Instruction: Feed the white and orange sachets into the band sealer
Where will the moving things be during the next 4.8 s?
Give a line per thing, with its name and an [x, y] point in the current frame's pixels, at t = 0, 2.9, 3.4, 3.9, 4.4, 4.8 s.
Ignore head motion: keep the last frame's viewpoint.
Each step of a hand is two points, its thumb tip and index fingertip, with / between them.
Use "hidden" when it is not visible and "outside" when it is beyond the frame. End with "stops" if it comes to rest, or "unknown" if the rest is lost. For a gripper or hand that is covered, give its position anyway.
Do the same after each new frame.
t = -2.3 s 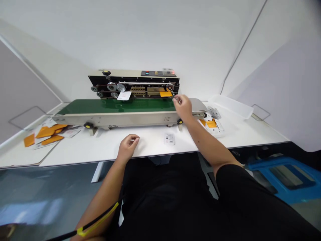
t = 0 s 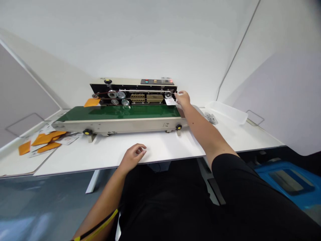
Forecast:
white sachet: [170, 101] [88, 106] hidden hidden hidden hidden
bunch of white sachets: [211, 118] hidden [216, 100] [147, 143] [146, 143] [147, 146]
left hand: [145, 151]/[145, 149] [146, 149]/[145, 150] [146, 150]/[146, 149] [149, 148]/[141, 134] [144, 147]/[147, 143] [147, 148]/[147, 140]

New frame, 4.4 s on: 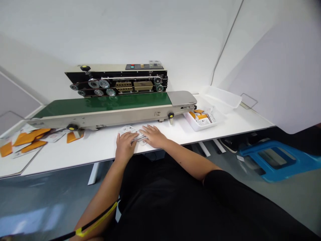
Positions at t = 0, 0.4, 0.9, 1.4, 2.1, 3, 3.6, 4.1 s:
bunch of white sachets: [136, 135] [137, 138] [140, 138] [140, 136] [145, 134] [140, 136] [135, 134] [132, 134]
white sachet: hidden [139, 139] [143, 133] [172, 86] [148, 90] stops
white sachet: hidden hidden hidden [141, 132] [139, 137] [159, 91] [140, 90] [140, 90]
left hand: [135, 139]/[138, 135] [138, 140]/[138, 132] [137, 141]/[138, 133] [133, 139]/[137, 132] [128, 141]/[133, 136] [138, 139]/[136, 132] [138, 140]/[140, 138] [134, 141]/[137, 140]
right hand: [142, 140]/[139, 131] [145, 137]/[141, 136] [150, 131]/[147, 131] [176, 89]/[176, 88] [146, 125]/[146, 121] [164, 89]/[166, 89] [150, 135]/[140, 131] [150, 128]/[145, 130]

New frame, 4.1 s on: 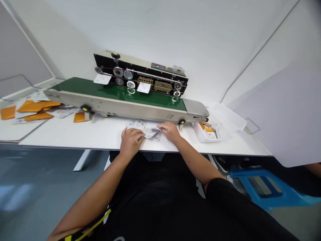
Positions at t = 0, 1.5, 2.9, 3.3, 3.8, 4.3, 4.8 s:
bunch of white sachets: [142, 129] [142, 130] [138, 133] [137, 136] [142, 132] [144, 132] [145, 132]
white sachet: [150, 133] [157, 90] [157, 90] [157, 90] [157, 90] hidden hidden
white sachet: hidden [164, 110] [102, 83] stops
white sachet: hidden hidden [140, 127] [137, 126] [185, 92] [173, 93] [173, 93]
left hand: [143, 136]/[145, 136] [140, 134]/[140, 130] [137, 132]/[136, 127] [133, 130]/[133, 130] [141, 135]/[140, 128] [144, 136]/[142, 127] [144, 137]/[145, 131]
right hand: [160, 128]/[155, 128] [169, 113]/[169, 111] [146, 128]/[137, 127] [143, 129]/[138, 125] [186, 95]/[185, 92] [178, 103]/[177, 99] [150, 136]/[148, 126]

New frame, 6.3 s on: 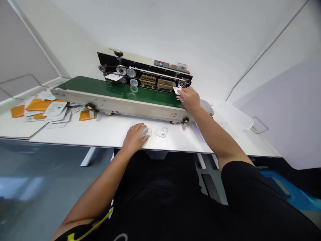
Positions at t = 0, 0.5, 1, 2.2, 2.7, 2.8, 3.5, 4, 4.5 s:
bunch of white sachets: [146, 132] [141, 130] [140, 128] hidden hidden hidden hidden hidden hidden
white sachet: [178, 90] [96, 79] [96, 79] [96, 79] [96, 79] [96, 79] hidden hidden hidden
white sachet: hidden [139, 129] [144, 127] [175, 92] [162, 87] stops
white sachet: hidden hidden hidden [140, 129] [140, 139] [140, 138] [141, 151] [190, 92] [175, 91]
left hand: [147, 135]/[148, 127] [139, 131]/[138, 126] [139, 131]/[138, 125] [141, 131]/[140, 127] [136, 129]/[134, 125] [136, 128]/[134, 125] [132, 127]/[133, 125] [130, 126]/[134, 124] [133, 126]/[136, 127]
right hand: [178, 97]/[178, 96] [145, 135]/[145, 124] [152, 131]/[147, 128] [182, 95]/[181, 93] [138, 150]/[135, 133] [141, 155]/[136, 139] [145, 148]/[139, 147] [187, 93]/[188, 91] [163, 133]/[162, 122]

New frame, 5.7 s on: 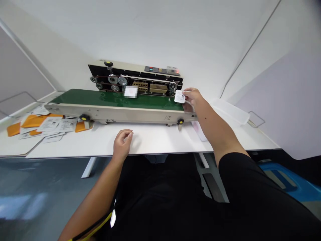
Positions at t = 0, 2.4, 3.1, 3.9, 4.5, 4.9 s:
white sachet: [180, 96] [118, 87] [118, 87] hidden hidden hidden
bunch of white and orange sachets: hidden [208, 112] [234, 95] [146, 137] [147, 136] [150, 135]
white sachet: hidden hidden hidden hidden [155, 133] [159, 125]
left hand: [131, 133]/[133, 134] [133, 133]/[133, 133] [133, 134]/[133, 134] [147, 141]/[145, 132] stops
right hand: [181, 93]/[185, 91] [203, 115]/[206, 112] [226, 101]/[232, 96] [153, 138]/[145, 134] [157, 134]/[151, 134] [163, 128]/[160, 126]

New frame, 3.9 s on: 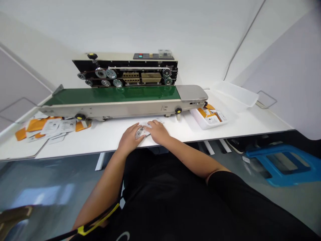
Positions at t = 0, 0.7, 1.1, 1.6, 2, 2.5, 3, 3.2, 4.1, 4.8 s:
bunch of white and orange sachets: [143, 131] [145, 130] [147, 129] [148, 129] [148, 128] [145, 132] [144, 130] [150, 128] [148, 127] [146, 131]
white sachet: hidden [149, 126] [152, 117] [172, 80] [129, 82] stops
white sachet: hidden hidden hidden hidden hidden [141, 133] [133, 129] [137, 131] [172, 80] [153, 81]
left hand: [145, 135]/[142, 126] [144, 135]/[143, 126] [143, 135]/[142, 126] [143, 134]/[141, 128] [142, 135]/[140, 128] [139, 134]/[141, 132] [128, 132]/[126, 130] [131, 133]/[128, 131] [134, 133]/[134, 131] [144, 136]/[144, 128]
right hand: [150, 131]/[143, 128] [153, 127]/[148, 127] [160, 121]/[157, 118] [182, 84]/[181, 81] [177, 79]/[176, 77] [146, 137]/[141, 130] [144, 137]/[141, 128] [146, 132]/[145, 124] [174, 85]/[174, 83] [149, 136]/[146, 124]

